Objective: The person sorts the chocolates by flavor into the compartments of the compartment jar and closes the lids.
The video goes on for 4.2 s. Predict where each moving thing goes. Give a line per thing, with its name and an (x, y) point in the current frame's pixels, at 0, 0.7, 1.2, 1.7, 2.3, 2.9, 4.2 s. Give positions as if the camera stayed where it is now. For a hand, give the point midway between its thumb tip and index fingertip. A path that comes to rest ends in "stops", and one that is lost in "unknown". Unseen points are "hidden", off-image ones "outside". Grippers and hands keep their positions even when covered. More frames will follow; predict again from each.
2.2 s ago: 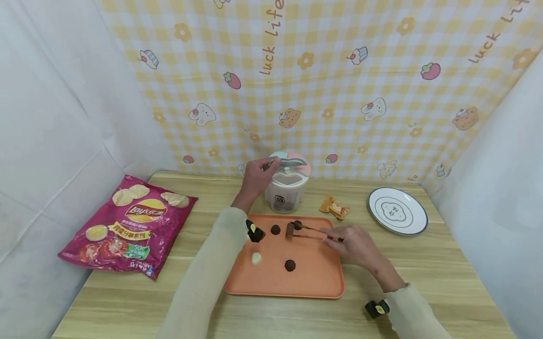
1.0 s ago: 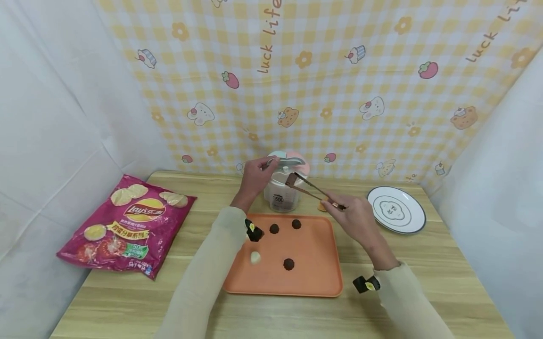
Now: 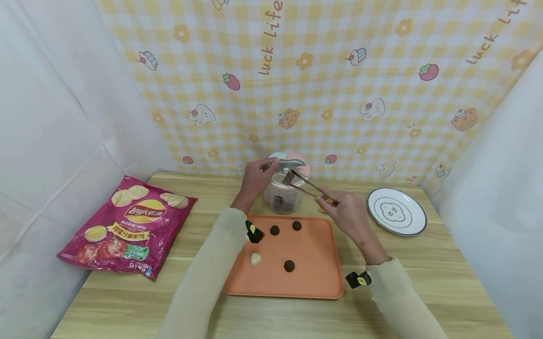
metal tongs: (312, 189) (311, 190) (309, 197) (306, 219) (287, 235) (283, 240) (282, 239)
right hand: (314, 194) (314, 195) (314, 203) (302, 220) (288, 239) (285, 243) (285, 243)

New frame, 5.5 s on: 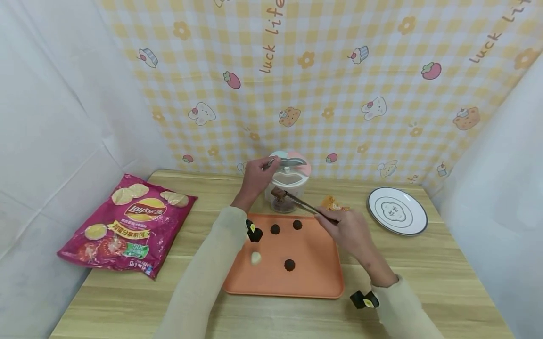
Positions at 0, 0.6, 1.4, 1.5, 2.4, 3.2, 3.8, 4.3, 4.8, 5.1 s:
metal tongs: (307, 206) (310, 191) (310, 191) (310, 190) (325, 206) (338, 245) (340, 248) stops
small brown chocolate: (278, 192) (283, 178) (284, 180) hidden hidden hidden hidden hidden hidden hidden
right hand: (313, 215) (316, 199) (314, 196) (314, 196) (331, 215) (345, 249) (345, 254) (346, 254) (344, 245) (334, 222)

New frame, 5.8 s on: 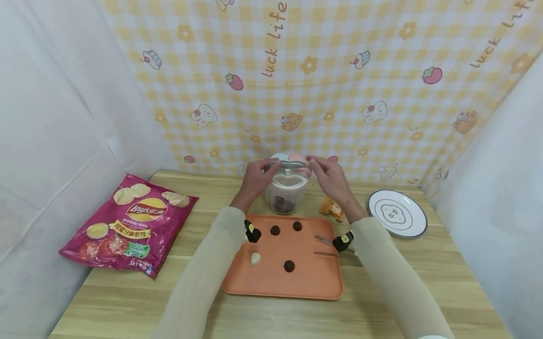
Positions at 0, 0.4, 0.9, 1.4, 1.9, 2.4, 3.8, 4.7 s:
left hand: (277, 161) (278, 160) (278, 163) (279, 170) (281, 174) (279, 173) (279, 175) (283, 179)
right hand: (306, 162) (299, 165) (300, 171) (299, 172) (298, 175) (300, 167) (308, 163) (301, 170)

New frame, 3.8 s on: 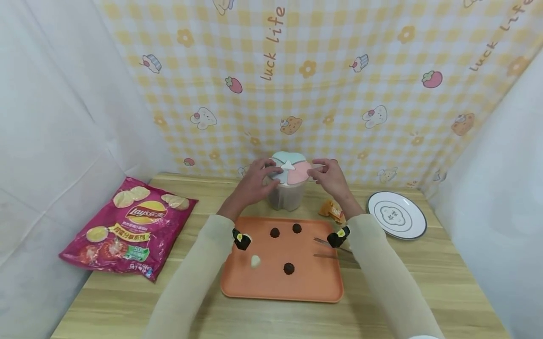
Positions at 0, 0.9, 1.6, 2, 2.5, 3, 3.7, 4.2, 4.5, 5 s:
right hand: (307, 166) (300, 173) (295, 176) (295, 177) (295, 177) (297, 171) (298, 165) (311, 180) (322, 213) (345, 251)

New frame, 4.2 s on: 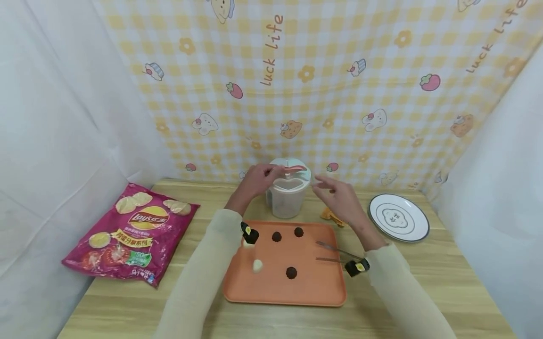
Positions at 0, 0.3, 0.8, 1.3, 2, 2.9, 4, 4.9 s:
metal tongs: (344, 256) (344, 256) (344, 256) (344, 256) (343, 255) (309, 252) (283, 265) (283, 265)
right hand: (311, 183) (324, 215) (347, 253) (356, 261) (351, 263) (316, 259) (288, 267) (289, 267)

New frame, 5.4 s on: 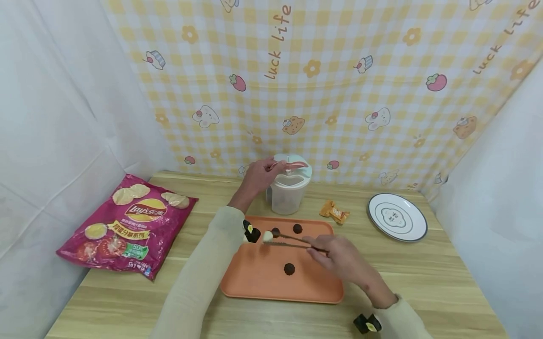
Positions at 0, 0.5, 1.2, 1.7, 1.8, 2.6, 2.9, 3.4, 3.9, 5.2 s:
metal tongs: (294, 242) (316, 204) (314, 190) (314, 191) (314, 191) (305, 207) (287, 227) (272, 242) (270, 243) (293, 222)
rounded white chocolate: (267, 236) (290, 190) (292, 176) (284, 206) stops
rectangular white chocolate: (245, 240) (245, 240) (245, 240) (245, 240) (245, 240) hidden hidden hidden hidden (269, 211)
right hand: (302, 248) (323, 213) (322, 199) (320, 200) (320, 200) (312, 215) (296, 231) (275, 247) (273, 247) (298, 229)

